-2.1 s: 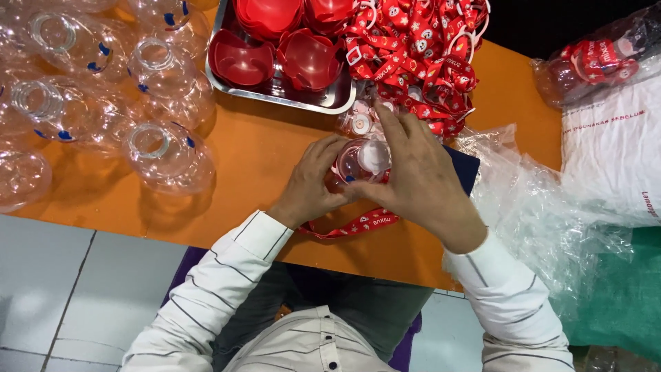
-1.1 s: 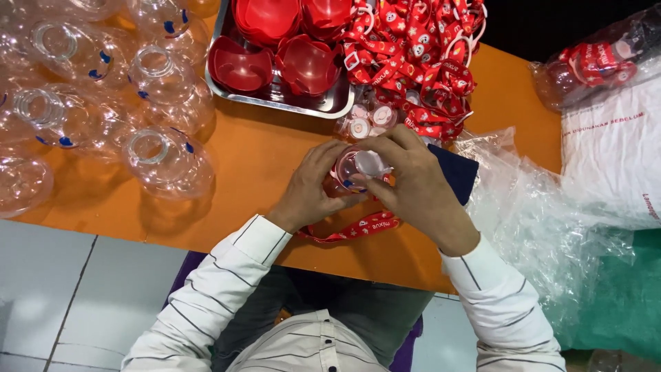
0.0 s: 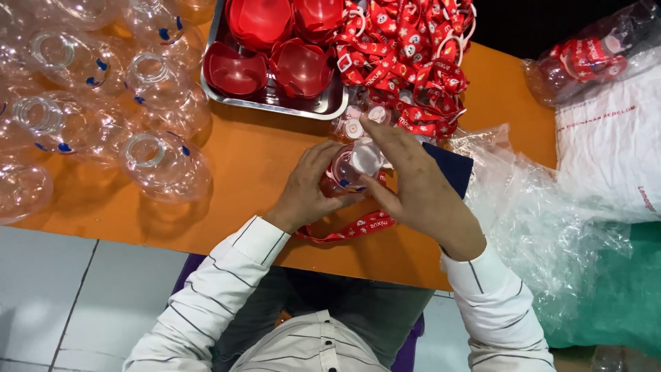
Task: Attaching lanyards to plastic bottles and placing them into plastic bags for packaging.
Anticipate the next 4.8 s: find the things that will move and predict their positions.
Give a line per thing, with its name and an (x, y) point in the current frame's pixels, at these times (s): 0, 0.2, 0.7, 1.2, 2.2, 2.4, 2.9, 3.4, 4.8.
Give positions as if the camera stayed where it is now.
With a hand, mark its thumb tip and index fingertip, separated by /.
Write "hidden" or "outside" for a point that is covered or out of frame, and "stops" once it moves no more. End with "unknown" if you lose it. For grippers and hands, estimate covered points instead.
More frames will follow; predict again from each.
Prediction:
white and clear bottle cap: (366, 158) (370, 155) (410, 142) hidden hidden hidden hidden hidden (416, 142)
white and clear bottle cap: hidden hidden (368, 144) (368, 144) (386, 145) (362, 155) (350, 159) stops
left hand: (361, 198)/(346, 147) (362, 198)/(346, 146) (348, 192)/(333, 145) (347, 193)/(335, 147) (346, 195)/(335, 145) (350, 196)/(339, 147) stops
right hand: (365, 179)/(357, 120) (360, 172)/(356, 128) (404, 153)/(407, 118) (386, 148)/(385, 124) (385, 154)/(378, 126) (364, 165)/(352, 133) (348, 178)/(350, 145) (356, 176)/(342, 144) (341, 174)/(352, 149)

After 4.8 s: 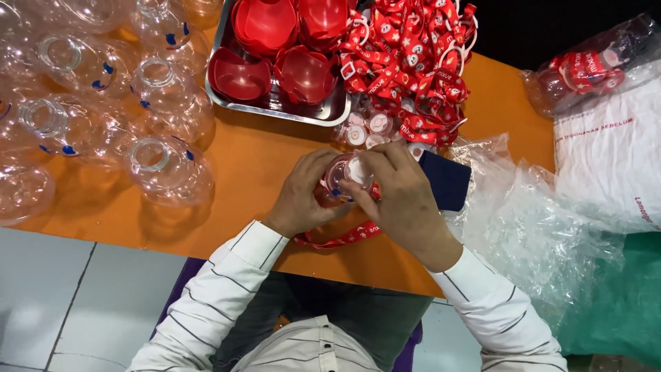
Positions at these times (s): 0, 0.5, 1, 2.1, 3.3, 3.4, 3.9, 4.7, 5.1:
white and clear bottle cap: (358, 169) (360, 171) (364, 171) (416, 138) (416, 138) (416, 138) (416, 138) hidden hidden
white and clear bottle cap: hidden hidden hidden (399, 161) (399, 161) (399, 161) (399, 167) (378, 164) (361, 169)
navy blue cloth: (446, 180) (446, 180) (446, 180) (444, 173) (414, 223) stops
right hand: (345, 183)/(357, 158) (348, 186)/(351, 154) (346, 181)/(355, 152) (437, 205)/(436, 169) (395, 162)/(403, 166) (389, 163)/(402, 166) (376, 170)/(399, 174) (370, 186)/(375, 151) (361, 189)/(367, 160)

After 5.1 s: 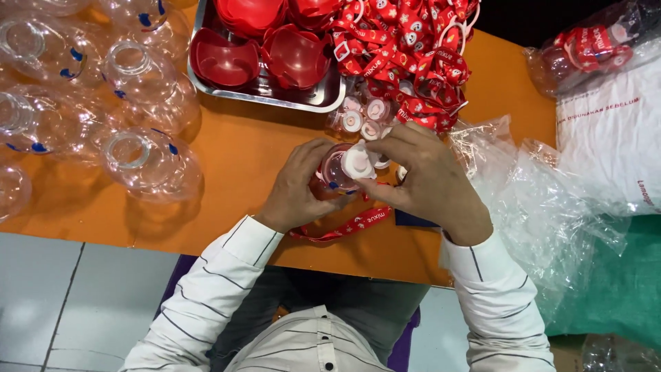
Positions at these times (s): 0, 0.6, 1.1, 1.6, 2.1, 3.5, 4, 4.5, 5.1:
clear bottle with red sleeve and lanyard: (338, 172) (338, 171) (339, 170) (339, 171) (338, 171) (343, 173) (342, 172) (344, 172) (351, 178)
left hand: (356, 200)/(340, 147) (355, 197)/(342, 147) (355, 196)/(340, 147) (354, 197)/(341, 148) (354, 198)/(340, 147) (356, 201)/(343, 148) (357, 201)/(342, 149) (360, 201)/(344, 148) (341, 241)/(333, 216)
right hand: (359, 182)/(365, 150) (350, 183)/(364, 152) (340, 178)/(372, 156) (335, 177)/(352, 140) (332, 183)/(357, 131) (347, 177)/(372, 106) (341, 175)/(372, 108) (356, 182)/(376, 106) (376, 235)/(384, 220)

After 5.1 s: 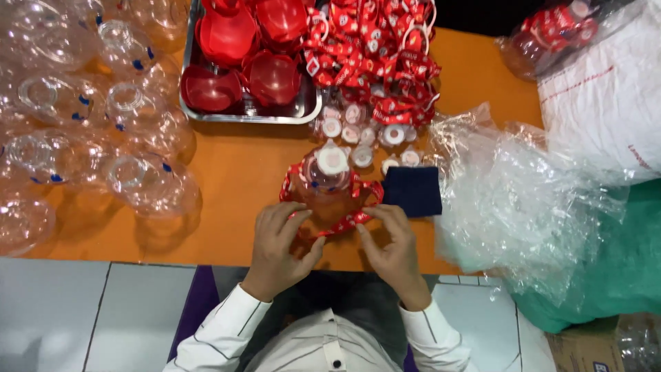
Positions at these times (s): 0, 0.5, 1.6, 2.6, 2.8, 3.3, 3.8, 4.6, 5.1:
clear bottle with red sleeve and lanyard: (325, 176) (325, 177) (314, 152) (303, 154) stops
white and clear bottle cap: (332, 159) (328, 160) (314, 130) (306, 132) stops
clear plastic bag: hidden hidden hidden hidden hidden (537, 193) (587, 181) (524, 197) (540, 224)
left hand: (324, 236)/(312, 212) (334, 208)/(297, 152) (292, 168)/(287, 121) (422, 210)/(428, 195) (497, 194)/(489, 165) (532, 155)/(530, 127) (629, 160)/(625, 112) (427, 215)/(397, 168) (456, 202)/(425, 178)
right hand: (356, 226)/(361, 210) (344, 215)/(368, 171) (342, 197)/(351, 161) (446, 212)/(454, 195) (541, 222)/(576, 213) (575, 209)/(617, 191) (616, 174)/(621, 160) (653, 172)/(634, 154) outside

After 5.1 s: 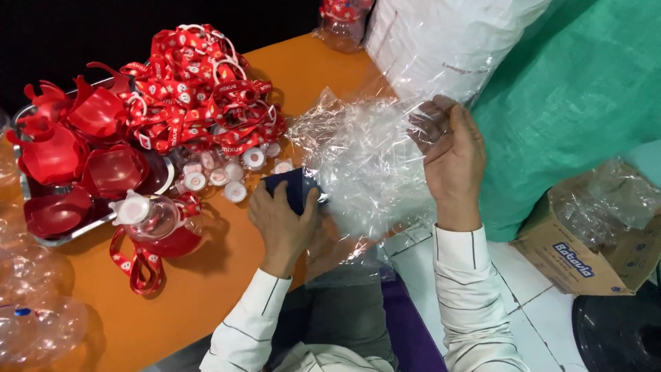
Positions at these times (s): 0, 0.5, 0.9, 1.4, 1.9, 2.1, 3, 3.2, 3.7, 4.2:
clear plastic bag: (377, 176) (404, 163) (423, 140) (319, 177) (216, 256) (211, 265) (176, 265) (164, 280) (145, 279) (142, 287)
left hand: (316, 192)/(286, 185) (310, 180)/(302, 183) (325, 142)/(329, 135) (315, 203)/(292, 162) (200, 299)/(197, 276) (184, 315)/(177, 283) (129, 293)/(140, 280) (101, 295)/(110, 280) (109, 284)/(115, 272) (116, 285)/(111, 256)
right hand: (460, 108)/(441, 99) (465, 118)/(447, 111) (489, 123)/(473, 116) (396, 163)/(381, 153) (279, 236)/(277, 213) (286, 219)/(274, 205) (168, 209)/(167, 216) (167, 208)/(168, 214) (169, 211)/(174, 193) (142, 234)/(150, 241)

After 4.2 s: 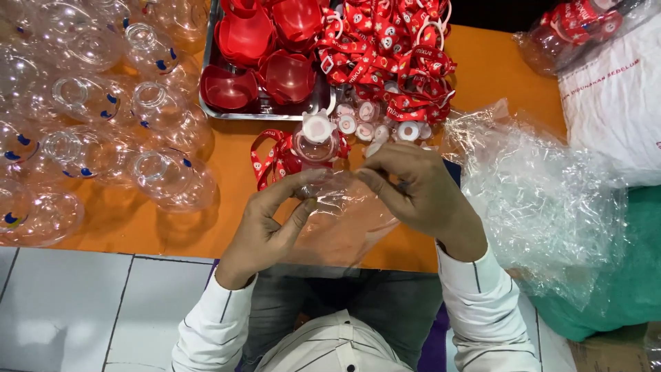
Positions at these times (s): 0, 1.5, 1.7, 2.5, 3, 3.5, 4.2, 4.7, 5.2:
clear bottle with red sleeve and lanyard: (315, 151) (445, 199) (461, 198) (391, 225) (398, 222) (462, 250) (400, 251) (401, 257) (397, 261)
white and clear bottle cap: (317, 128) hidden hidden (433, 268) (430, 260) (433, 269) (438, 281) (436, 285) (434, 287)
clear plastic bag: (336, 215) (276, 121) (303, 150) (305, 162) (305, 162) (305, 162) (301, 169) stops
left hand: (313, 199)/(324, 173) (247, 142)/(237, 133) (271, 161)/(228, 143) (391, 256)/(377, 167) (400, 247)/(381, 170) (332, 234)/(320, 198) (335, 227)/(319, 210) (326, 225)/(317, 212) (311, 231)/(316, 212)
right hand: (361, 169)/(357, 178) (498, 166)/(462, 157) (505, 184)/(458, 166) (442, 277)/(448, 187) (431, 249)/(414, 216) (445, 250)/(418, 220) (437, 264)/(414, 228) (435, 273)/(409, 234) (431, 274)/(403, 237)

